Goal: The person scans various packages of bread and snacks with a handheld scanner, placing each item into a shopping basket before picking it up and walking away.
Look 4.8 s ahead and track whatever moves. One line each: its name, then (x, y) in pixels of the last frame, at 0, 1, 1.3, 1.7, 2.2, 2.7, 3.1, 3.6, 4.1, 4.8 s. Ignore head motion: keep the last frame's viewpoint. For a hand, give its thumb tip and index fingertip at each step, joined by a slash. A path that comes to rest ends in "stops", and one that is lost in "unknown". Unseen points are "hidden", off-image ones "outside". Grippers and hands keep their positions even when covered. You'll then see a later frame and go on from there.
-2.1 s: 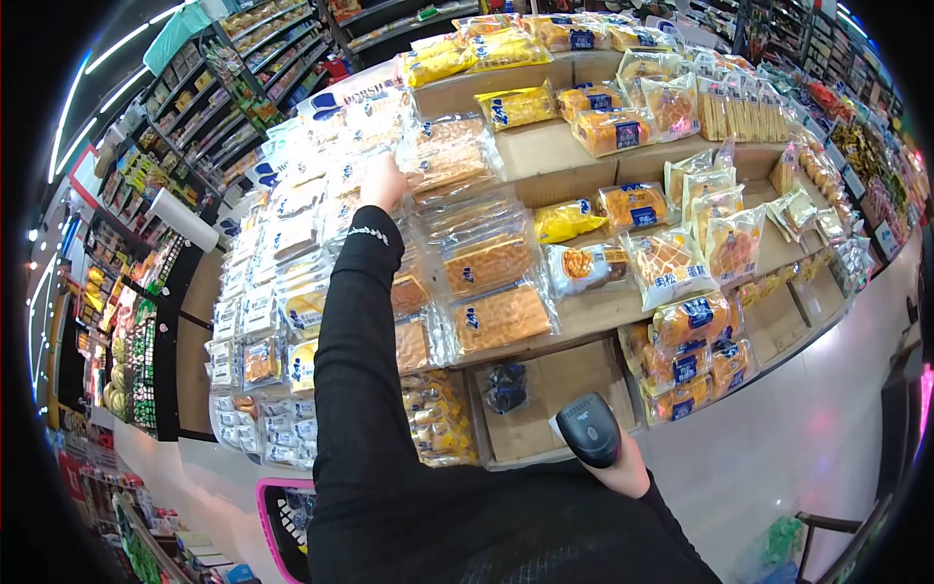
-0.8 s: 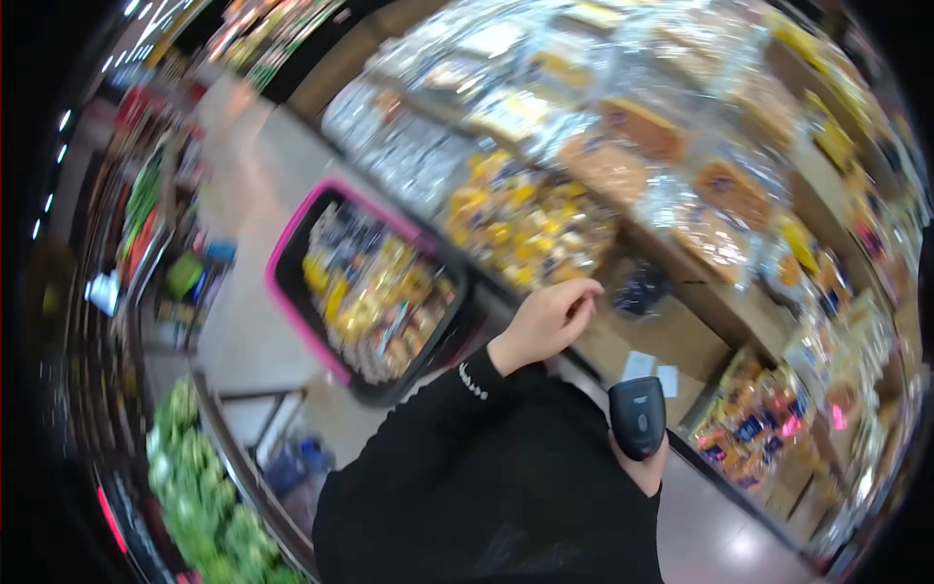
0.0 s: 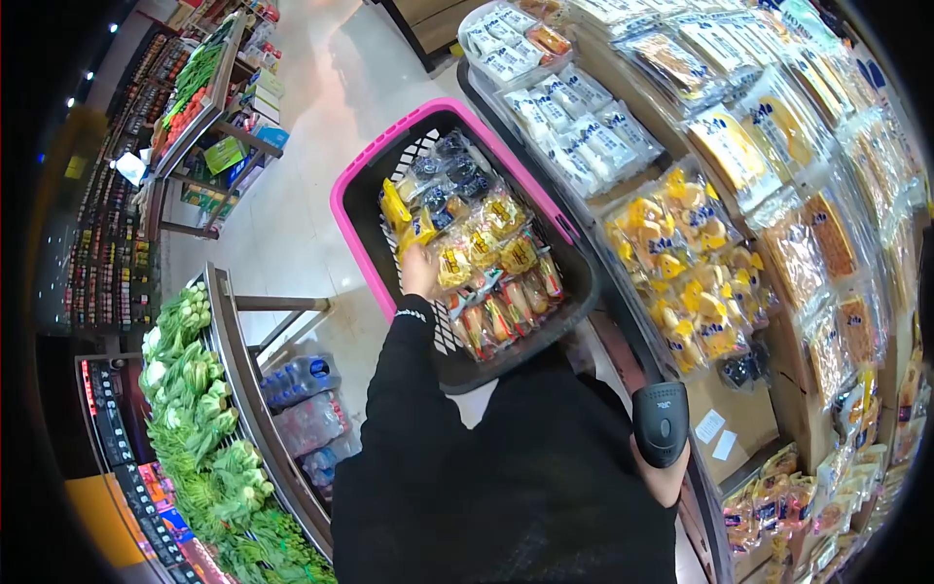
black handheld barcode scanner: (660, 422) (609, 374) (606, 381) (659, 424) (715, 487) (729, 525) (730, 521) (750, 521) (790, 538) (774, 557)
yellow bread packet: (417, 231) (402, 213) (402, 188) (593, 309) (702, 442) (781, 483) (767, 476) (778, 450) (762, 484) (778, 514)
left hand: (434, 257)/(422, 247) (417, 238)/(405, 216) (380, 180)/(401, 165) (576, 264)/(632, 291) (723, 417)/(713, 441) (800, 460)/(790, 474) (781, 456)/(773, 467) (786, 417)/(782, 440) (747, 430)/(748, 437) (794, 460)/(791, 461)
right hand: (634, 443)/(655, 416) (589, 391)/(608, 367) (592, 400)/(609, 371) (646, 449)/(670, 414) (698, 510)/(727, 484) (719, 527)/(747, 517) (723, 525)/(750, 522) (739, 512)/(768, 507) (763, 532)/(791, 522) (757, 553)/(781, 541)

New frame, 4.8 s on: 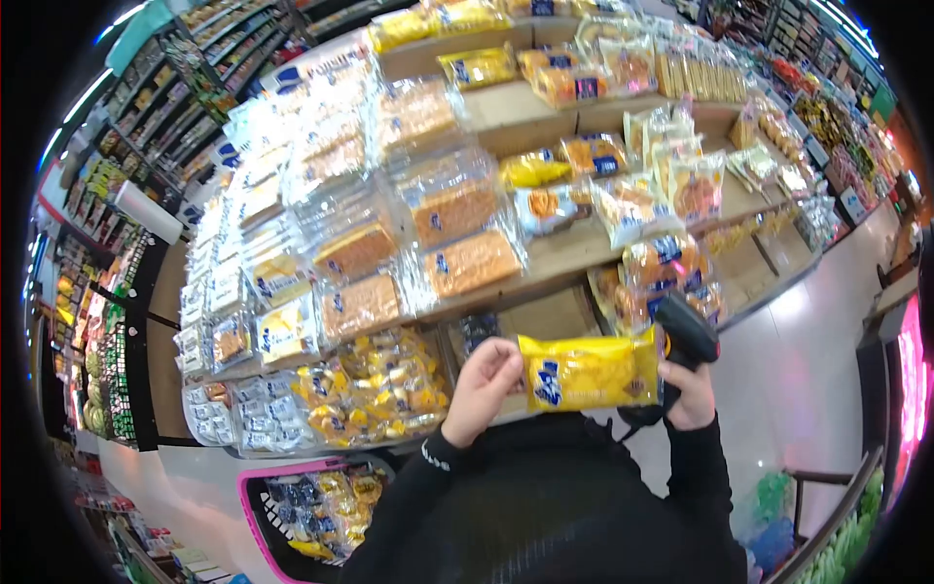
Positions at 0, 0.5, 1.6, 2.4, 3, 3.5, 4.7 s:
black handheld barcode scanner: (686, 334) (718, 306) hidden (704, 291) (715, 307) (655, 351) (390, 468)
yellow bread packet: (590, 372) (578, 235) (482, 78) (490, 73) (498, 68) (489, 73) (489, 73)
left hand: (518, 358)/(522, 359) (521, 201)/(517, 200) (444, 70)/(442, 69) (460, 69)/(450, 61) (503, 89)/(508, 51) (377, 210)/(368, 193) (315, 542)/(325, 549)
right hand: (660, 373)/(668, 323) (692, 338)/(695, 305) unknown

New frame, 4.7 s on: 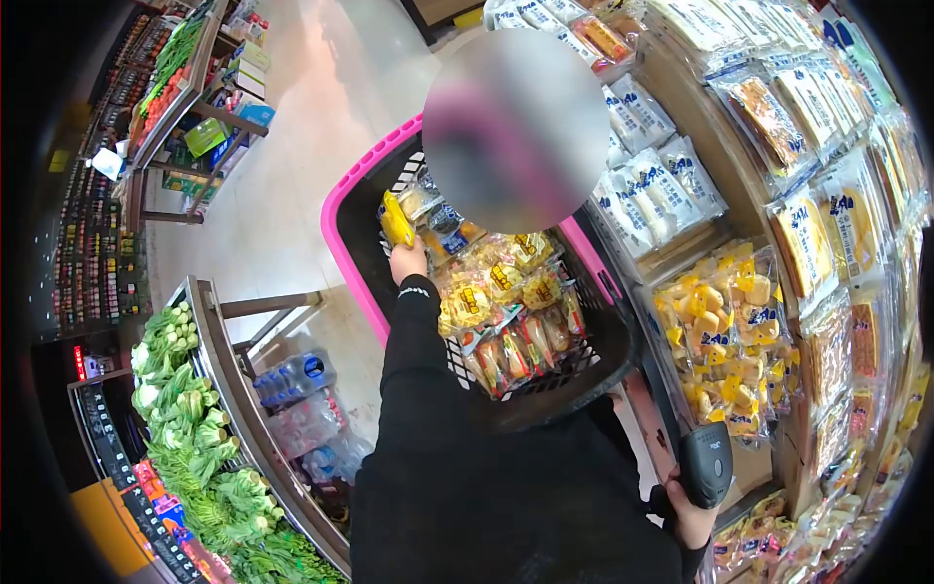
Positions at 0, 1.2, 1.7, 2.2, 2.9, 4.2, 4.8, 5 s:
black handheld barcode scanner: (705, 464) (709, 522) (755, 556) (753, 578) (767, 574) outside outside outside
yellow bread packet: (397, 222) (738, 503) (788, 561) (788, 581) (798, 564) hidden (898, 438) (898, 444)
left hand: (418, 237)/(412, 251) (649, 477)/(675, 473) (756, 518)/(759, 518) (772, 550)/(771, 554) (775, 546)/(770, 556) unknown
right hand: (669, 487)/(682, 466) (690, 542)/(718, 512) (733, 566)/(764, 550) (741, 581)/(759, 580) (755, 577)/(770, 576) outside outside outside

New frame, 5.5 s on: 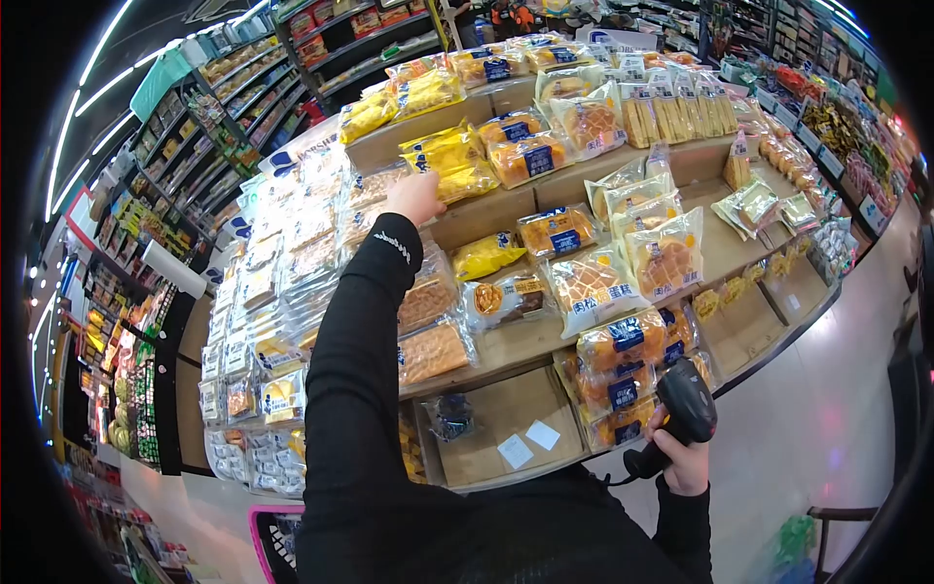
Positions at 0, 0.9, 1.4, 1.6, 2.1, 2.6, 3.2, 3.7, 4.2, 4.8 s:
black handheld barcode scanner: (684, 403) (692, 432) (690, 415) (693, 415) (691, 419) (552, 469) outside outside outside outside
left hand: (440, 208)/(429, 188) (475, 190)/(476, 161) (488, 213)/(495, 178) (479, 197)/(478, 163) (435, 195)/(422, 180) (448, 478)/(445, 479) outside outside outside outside
right hand: (657, 438)/(667, 401) (662, 464)/(675, 430) (664, 446)/(674, 417) (665, 446)/(675, 419) (664, 454)/(672, 422) (555, 505)/(545, 485) outside outside outside outside

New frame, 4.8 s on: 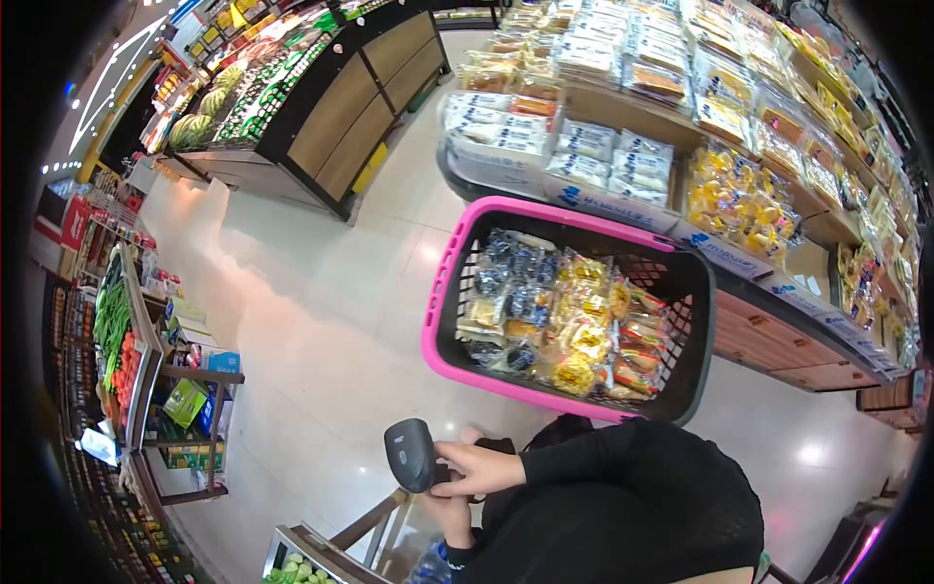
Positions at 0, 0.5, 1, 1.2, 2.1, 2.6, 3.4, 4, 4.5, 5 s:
black handheld barcode scanner: (412, 454) (281, 436) (316, 300) (327, 252) (417, 185) (463, 188) (483, 197) (513, 207) (619, 238) (648, 253)
pink and black shopping basket: (569, 312) (569, 312) (569, 312) (569, 312) (569, 312) (570, 321) (568, 328) (587, 336) (663, 361) (683, 366)
left hand: (457, 472)/(436, 465) (306, 462)/(293, 446) (321, 331)/(320, 315) (325, 282)/(325, 270) (404, 202)/(410, 200) (448, 202)/(452, 201) (461, 205)/(466, 205) (491, 214)/(495, 215) (600, 248)/(603, 247) (631, 260)/(631, 259)
right hand: (437, 492)/(427, 462) (320, 453)/(329, 447) (363, 345)/(367, 331) (378, 320)/(383, 308) (403, 322)/(424, 324) (441, 374)/(452, 394) (436, 373)/(442, 386) (455, 370)/(462, 383) (553, 388)/(556, 401) (574, 402)/(584, 421)

